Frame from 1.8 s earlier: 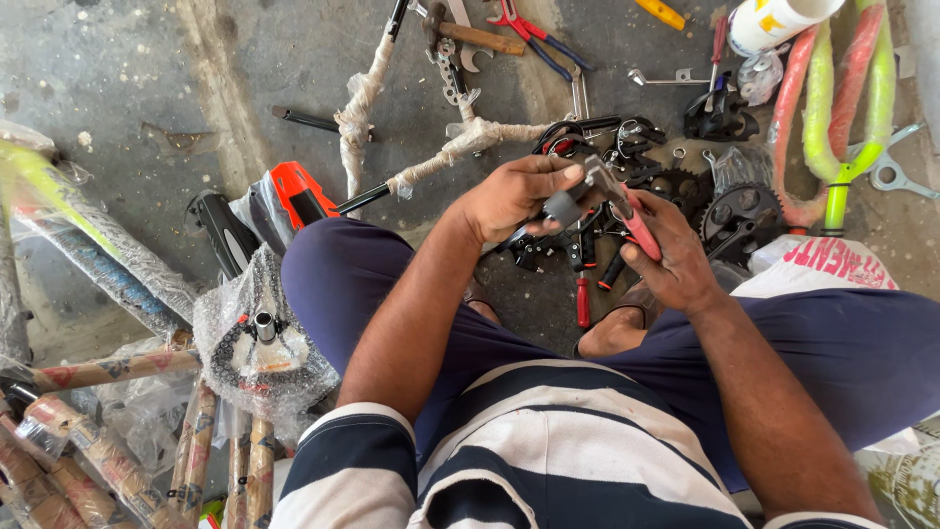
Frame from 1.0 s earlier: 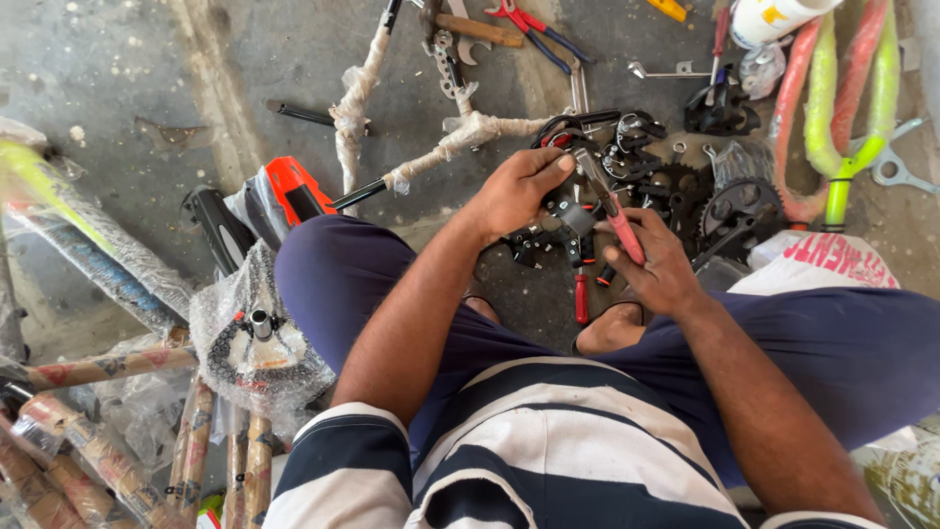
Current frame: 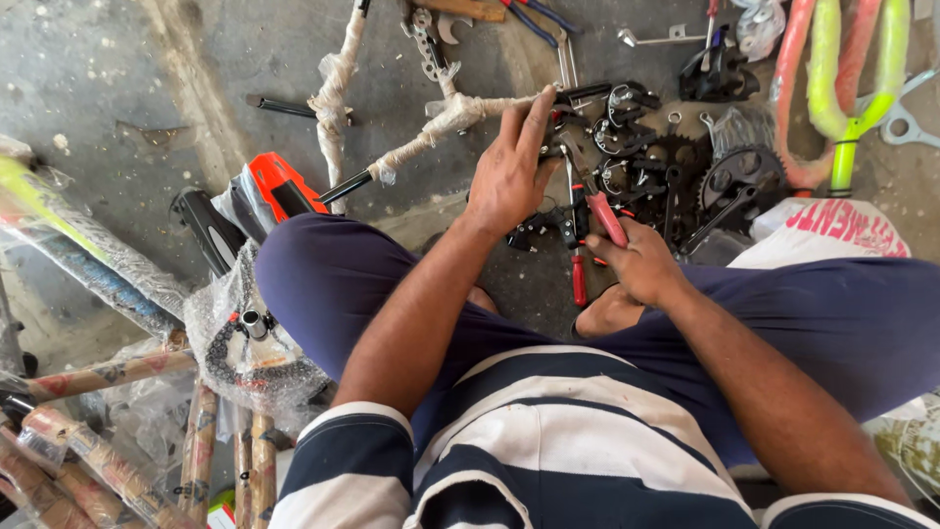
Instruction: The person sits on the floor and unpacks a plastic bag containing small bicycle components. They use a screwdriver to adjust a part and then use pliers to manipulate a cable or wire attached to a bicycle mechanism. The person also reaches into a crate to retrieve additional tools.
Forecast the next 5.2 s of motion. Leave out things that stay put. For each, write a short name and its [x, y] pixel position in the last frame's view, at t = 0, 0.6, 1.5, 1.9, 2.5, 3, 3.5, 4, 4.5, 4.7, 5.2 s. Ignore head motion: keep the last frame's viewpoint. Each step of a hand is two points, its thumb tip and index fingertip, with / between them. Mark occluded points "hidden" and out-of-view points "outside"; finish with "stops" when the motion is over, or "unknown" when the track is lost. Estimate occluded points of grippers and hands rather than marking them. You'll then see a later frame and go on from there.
red-handled pliers: [596, 203] [602, 189] [666, 148] [658, 139] [600, 185] [608, 175] [595, 188] [594, 195] [591, 205] [592, 200] [599, 191]
black brake lever: [548, 151] [554, 149] [576, 146] [586, 144] [516, 145] [521, 147] [533, 157] [531, 165] [521, 175] [504, 154] [561, 178]
left hand: [555, 169]/[546, 89] [560, 168]/[556, 98] [583, 232]/[584, 219] [610, 155]/[578, 146] [545, 168]/[529, 118] [537, 157]/[536, 121] [542, 166]/[546, 144] [544, 177]/[548, 161] [521, 150]/[511, 127] [538, 171]/[500, 92] [556, 203]/[526, 132]
right hand: [592, 243]/[598, 238] [601, 220]/[608, 218] [641, 182]/[642, 187] [625, 181]/[633, 174] [591, 227]/[592, 182] [597, 220]/[599, 181] [591, 232]/[592, 191] [591, 238]/[588, 212] [594, 248]/[592, 230] [590, 243]/[592, 226] [593, 236]/[597, 220]

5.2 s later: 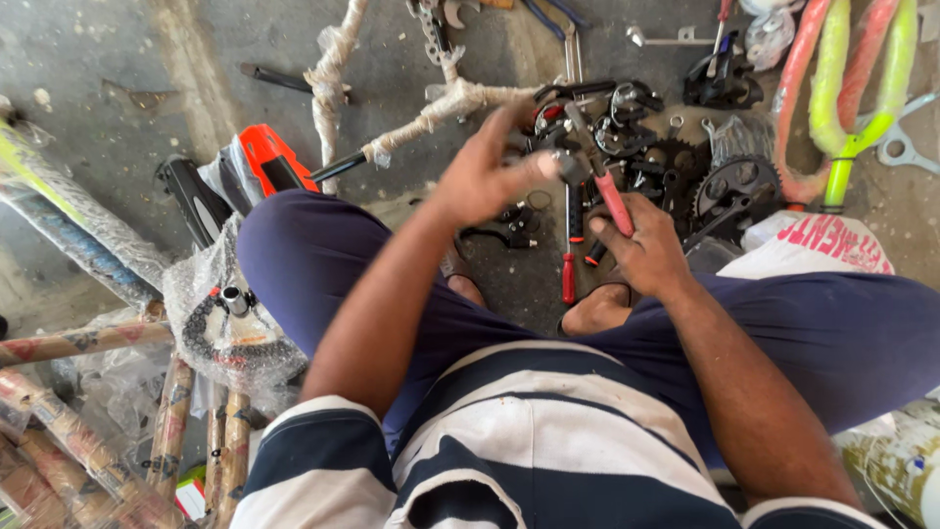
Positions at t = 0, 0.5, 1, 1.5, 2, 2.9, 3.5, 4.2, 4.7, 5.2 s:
red-handled pliers: [604, 179] [604, 178] [591, 181] [621, 173] [603, 169] [563, 241] stops
black brake lever: [567, 162] [545, 141] [541, 133] [549, 142] [532, 123] [592, 147] [602, 186] [455, 83] [486, 81] [551, 114]
left hand: [560, 187]/[535, 112] [535, 156]/[539, 130] [550, 152]/[525, 68] [565, 158]/[547, 86] [555, 135]/[527, 80] [586, 174]/[583, 133] [580, 181]/[591, 139] [479, 90]/[480, 95] [495, 91]/[499, 104] [556, 118]/[546, 132]
right hand: [594, 224]/[599, 209] [595, 227]/[599, 212] [586, 228]/[593, 213] [611, 214]/[616, 188] [595, 226]/[600, 210] [593, 166]/[600, 129] [614, 187]/[615, 160] [561, 231]/[566, 215] [550, 220]/[558, 207] [549, 228]/[556, 207]

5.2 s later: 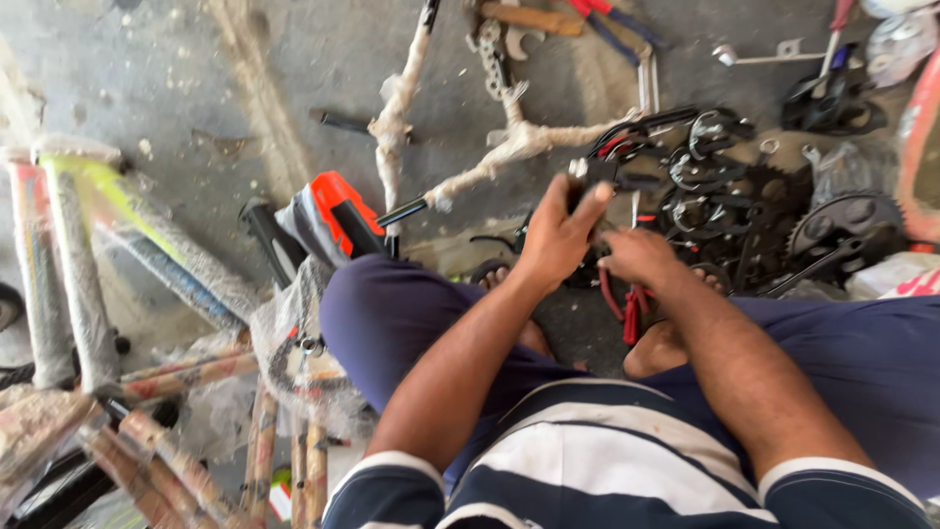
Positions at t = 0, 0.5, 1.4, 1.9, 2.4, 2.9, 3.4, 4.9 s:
black brake lever: [592, 179] [545, 128] [588, 141] [576, 172] [554, 187] [548, 179] [552, 181] [571, 159]
white sack with red lettering: [899, 279] [899, 279] [899, 279] [918, 373] outside stops
dark chainring with crank arm: [848, 235] [848, 235] [848, 235] [848, 235] [848, 235] [848, 235] [884, 220] [849, 219]
left hand: [597, 185]/[587, 196] [525, 157]/[525, 140] [563, 170]/[554, 161] [559, 191]/[549, 188] [542, 199]/[526, 196] [536, 194]/[523, 194] [541, 196]/[527, 197] [558, 178]/[544, 177]
right hand: [601, 266]/[607, 243] [626, 268]/[635, 251] [647, 248]/[657, 208] [912, 296]/[938, 287] [719, 349]/[720, 335] [739, 294]/[747, 265] [780, 303]/[788, 277] [782, 260]/[794, 255]

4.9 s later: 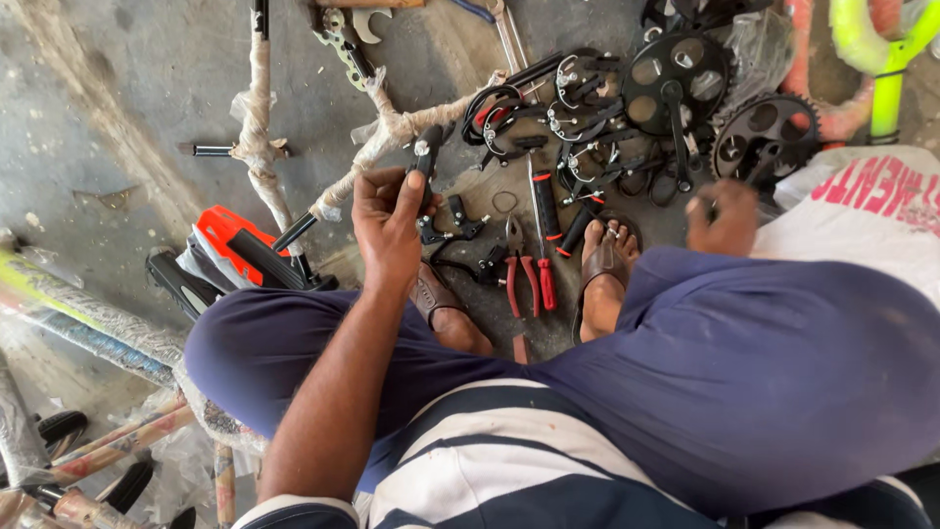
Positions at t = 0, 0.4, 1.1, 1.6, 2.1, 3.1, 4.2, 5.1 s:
black brake lever: [425, 153] [376, 151] [211, 165] [228, 133] [259, 123] [327, 250] [361, 261] [377, 268]
red-handled screwdriver: hidden hidden hidden hidden hidden [469, 325] [475, 341] [452, 354]
wrapped handlebar with stem: [394, 128] [394, 128] [394, 128] [399, 173] [390, 211] stops
left hand: [413, 176]/[404, 177] [362, 181]/[361, 180] [208, 206]/[211, 199] [221, 170]/[227, 167] [245, 153]/[250, 152] [312, 284]/[325, 269] [340, 289]/[352, 272] [364, 290]/[371, 271]
right hand: [696, 199]/[707, 192] [677, 240]/[691, 223] [566, 114]/[566, 65] [453, 132]/[479, 133] [473, 100]/[474, 94] [487, 345]/[481, 310] [491, 349]/[474, 322] [465, 376]/[457, 343]

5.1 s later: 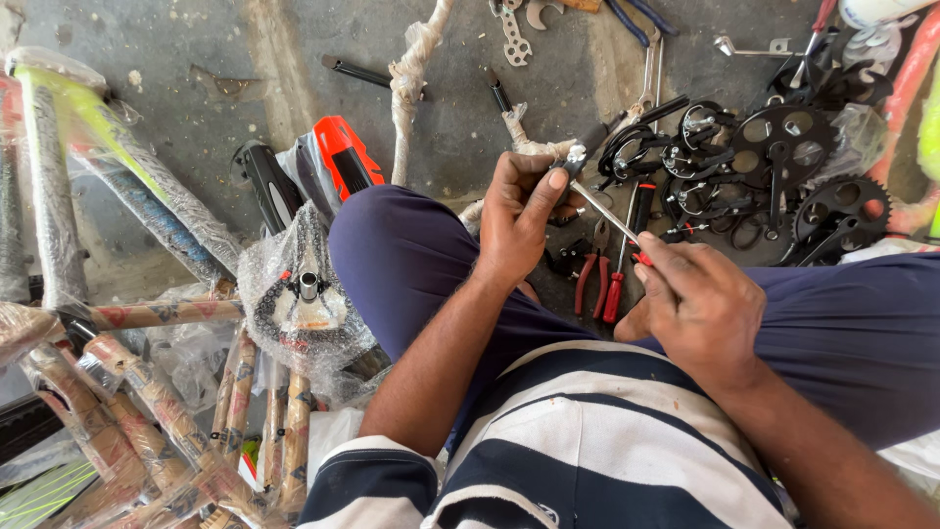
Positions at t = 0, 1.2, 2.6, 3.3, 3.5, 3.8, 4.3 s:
black brake lever: [571, 162] [578, 161] [614, 188] [578, 196] [572, 188] [584, 199] [564, 167]
red-handled screwdriver: [637, 245] [654, 249] [659, 224] [616, 234] [619, 222] [628, 237] [594, 237]
left hand: [556, 175]/[554, 167] [557, 176]/[553, 169] [598, 211]/[589, 194] [566, 213]/[556, 197] [564, 209]/[555, 193] [573, 216]/[564, 195] [557, 186]/[549, 170]
right hand: [642, 268]/[648, 235] [650, 263]/[664, 232] [618, 207]/[622, 199] [584, 215]/[592, 207] [587, 210]/[592, 205] [602, 217]/[607, 202] [590, 248]/[594, 240]

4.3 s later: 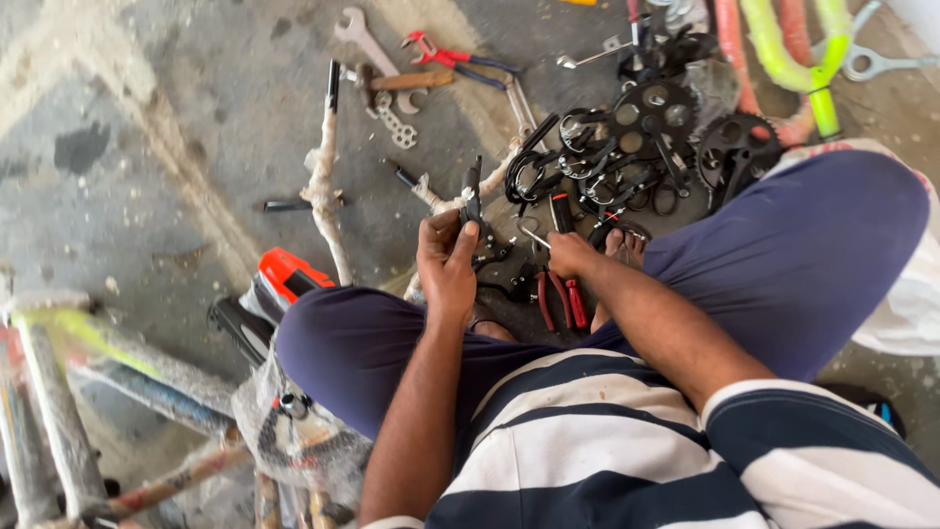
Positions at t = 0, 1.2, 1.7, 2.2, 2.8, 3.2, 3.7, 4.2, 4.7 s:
black brake lever: [470, 206] [536, 241] [514, 285] [514, 244] [487, 173] [463, 173] [489, 176] [497, 176] hidden
red-handled screwdriver: [549, 245] [546, 270] [546, 270] [546, 270] [546, 270] hidden hidden hidden hidden
orange-stained plastic cup: hidden hidden hidden hidden [605, 147] [528, 243] [533, 259] stops
flat green packet: hidden hidden hidden hidden [598, 143] [528, 248] [529, 282] [540, 251] [591, 229]
left hand: [470, 224]/[460, 213] [561, 252]/[541, 230] [523, 283]/[512, 281] [528, 247]/[522, 250] [509, 163]/[500, 155] [499, 167]/[484, 166] [523, 162]/[512, 164] [531, 164]/[520, 171] unknown
right hand: [551, 256]/[553, 247] outside unknown

